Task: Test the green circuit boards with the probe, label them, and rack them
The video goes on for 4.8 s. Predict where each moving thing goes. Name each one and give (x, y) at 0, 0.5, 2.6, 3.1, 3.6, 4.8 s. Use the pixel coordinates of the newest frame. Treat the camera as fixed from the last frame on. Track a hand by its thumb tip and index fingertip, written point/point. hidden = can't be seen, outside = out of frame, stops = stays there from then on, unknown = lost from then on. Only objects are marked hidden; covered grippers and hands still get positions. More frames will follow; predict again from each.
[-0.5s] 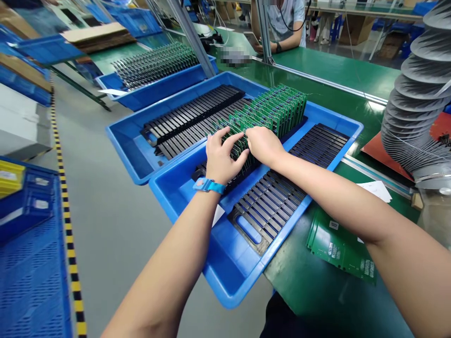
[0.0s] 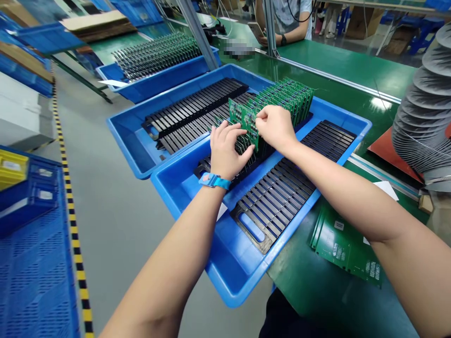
green circuit board: (244, 123) (231, 77) hidden hidden hidden hidden
green circuit board: hidden hidden (216, 70) (215, 161) hidden hidden
green circuit board: hidden hidden hidden hidden (234, 139) (209, 165)
left hand: (252, 147)/(247, 134) (223, 133)/(214, 116) (204, 131)/(192, 106) (209, 139)/(202, 133) (242, 152)/(237, 134) (192, 138)/(190, 138)
right hand: (263, 118)/(256, 121) (258, 87)/(254, 90) (251, 98)/(245, 98) (226, 163)/(224, 169) (246, 138)/(243, 141) (244, 145)/(256, 144)

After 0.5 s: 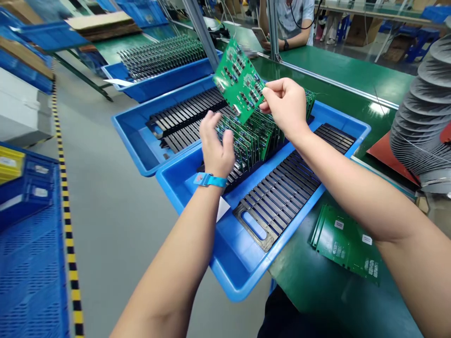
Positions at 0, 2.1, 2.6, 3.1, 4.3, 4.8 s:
green circuit board: hidden (227, 74) (220, 159) hidden hidden hidden
green circuit board: hidden hidden hidden (239, 139) (213, 163) (216, 161)
left hand: (230, 133)/(222, 116) (212, 131)/(201, 107) (214, 138)/(208, 133) (246, 151)/(242, 134) (198, 137)/(196, 137) (197, 135)/(199, 136)
right hand: (264, 91)/(260, 93) (258, 101)/(253, 100) (231, 162)/(229, 167) (251, 139)/(247, 141) (249, 145)/(260, 145) (261, 135)/(277, 143)

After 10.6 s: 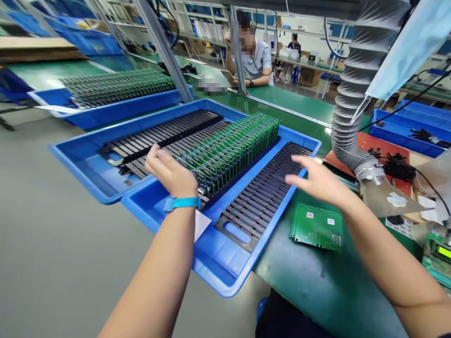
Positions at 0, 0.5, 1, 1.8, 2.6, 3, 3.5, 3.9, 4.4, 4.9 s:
stack of green circuit boards: (318, 226) (312, 224) (311, 226) (317, 204) (267, 178) (281, 166) (294, 155) stops
green circuit board: hidden hidden hidden (307, 174) (299, 150) (298, 152) (298, 139) stops
blue tray with black slotted racks: (231, 188) (227, 193) (214, 206) stops
left hand: (165, 150)/(169, 139) (239, 274)/(217, 291) outside/(298, 325) (295, 181)/(312, 177) (264, 172)/(265, 172) (279, 157)/(279, 159) (284, 140)/(282, 141) (285, 139)/(281, 138) (288, 140)/(285, 137) (285, 144)/(282, 143)
right hand: (284, 180)/(287, 157) (320, 251)/(304, 204) (316, 253)/(303, 203) (305, 199)/(300, 170) (296, 145)/(296, 143) (287, 138)/(286, 138) (294, 149)/(294, 155) (302, 146)/(303, 149) (300, 138)/(303, 141) (304, 142)/(305, 147)

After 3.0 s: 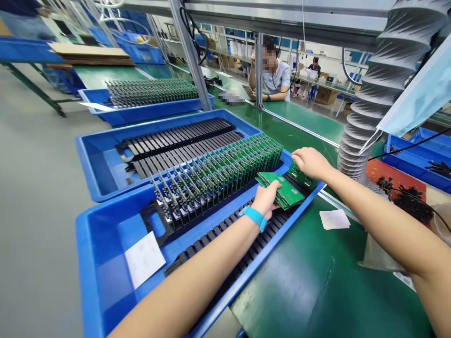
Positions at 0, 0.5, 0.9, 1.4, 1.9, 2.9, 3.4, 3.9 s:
stack of green circuit boards: (280, 190) (297, 178) (298, 178) (301, 175) (299, 178) (296, 180) hidden hidden
green circuit board: (302, 176) (303, 162) (303, 162) (303, 162) (303, 162) (303, 162) hidden hidden
green circuit board: hidden hidden hidden hidden hidden (298, 169) (304, 158) (316, 137)
left hand: (281, 178)/(281, 180) (289, 160)/(287, 160) (290, 159)/(287, 156) (293, 160)/(291, 156) (289, 164)/(287, 162) (284, 162)/(281, 160) unknown
right hand: (291, 159)/(292, 158) (298, 171)/(297, 177) (307, 168)/(308, 171) (306, 161)/(308, 164) (310, 165)/(310, 170) (304, 173)/(303, 171) (309, 167)/(312, 171) (325, 148)/(322, 146)

